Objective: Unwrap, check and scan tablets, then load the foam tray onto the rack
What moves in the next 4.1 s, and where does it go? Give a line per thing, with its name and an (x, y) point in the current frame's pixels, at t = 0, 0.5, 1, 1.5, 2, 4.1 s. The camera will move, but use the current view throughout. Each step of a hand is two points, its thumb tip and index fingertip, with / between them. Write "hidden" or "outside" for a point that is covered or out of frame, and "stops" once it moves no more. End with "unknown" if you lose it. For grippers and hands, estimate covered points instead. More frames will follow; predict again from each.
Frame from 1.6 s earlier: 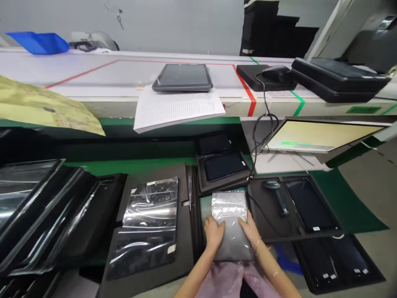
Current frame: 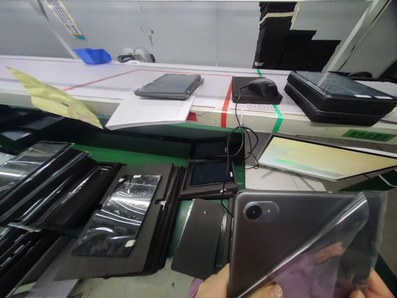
grey tablet in clear sleeve (blue lock screen): (281, 254) (282, 257) (283, 252) (289, 257) (286, 263) (243, 277)
grey tablet in clear sleeve (white screen): hidden hidden hidden (197, 242) (200, 238) (254, 258)
black foam separator pad: (198, 237) (198, 237) (204, 238) (185, 187) (195, 179) (195, 179)

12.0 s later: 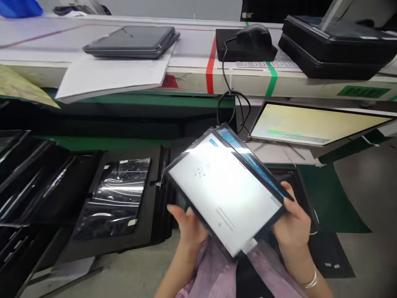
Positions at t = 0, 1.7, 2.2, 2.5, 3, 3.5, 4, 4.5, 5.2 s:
grey tablet in clear sleeve (blue lock screen): (251, 170) (263, 204) (256, 211) (249, 211) (214, 212) (205, 215) (228, 212) (214, 214) (199, 211)
grey tablet in clear sleeve (white screen): (223, 193) (198, 208) (202, 210) (205, 211) hidden hidden hidden hidden hidden
black foam separator pad: hidden (181, 172) (178, 181) (176, 188) (172, 200) (171, 200) (167, 203) (182, 210) hidden
left hand: (191, 195)/(208, 190) (191, 201)/(187, 197) unknown
right hand: (281, 195)/(281, 184) (291, 226)/(294, 216) (281, 230)/(283, 220) (272, 230)/(274, 221) (229, 222)/(231, 213) (210, 223)/(218, 210) (240, 220)/(244, 214) (230, 224)/(231, 215) (211, 222)/(212, 212)

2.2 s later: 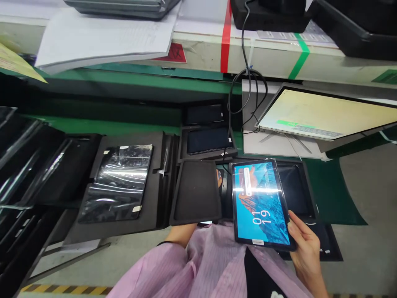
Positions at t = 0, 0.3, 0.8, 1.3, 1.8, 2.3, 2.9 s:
grey tablet in clear sleeve (blue lock screen): (261, 203) (254, 203) (219, 202) (209, 204) (232, 202) (219, 204) (202, 200)
black foam separator pad: (181, 170) (180, 177) (176, 189) (176, 189) (172, 192) (186, 199) hidden
right hand: (288, 224)/(289, 213) (279, 223)/(280, 214) (236, 214)/(236, 204) (216, 213)/(223, 200) (246, 212)/(249, 205) (237, 215)/(236, 206) (214, 211)/(215, 201)

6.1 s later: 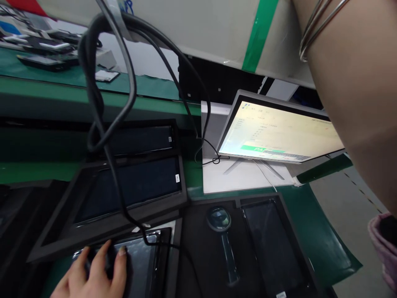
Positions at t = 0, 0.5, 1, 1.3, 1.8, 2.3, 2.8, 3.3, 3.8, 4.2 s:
handheld barcode scanner: (223, 240) (223, 240) (223, 240) (223, 232) outside outside outside outside outside outside
black foam tray holding a tablet: (121, 195) (121, 195) (121, 195) (121, 195) (121, 195) (121, 195) (121, 195) (127, 196) outside outside
left hand: (118, 252)/(104, 240) (117, 250)/(104, 243) (116, 254)/(103, 246) (117, 253)/(106, 246) (123, 250)/(113, 243) (124, 249)/(113, 243) (123, 250)/(112, 243) (164, 218)/(167, 199) outside outside

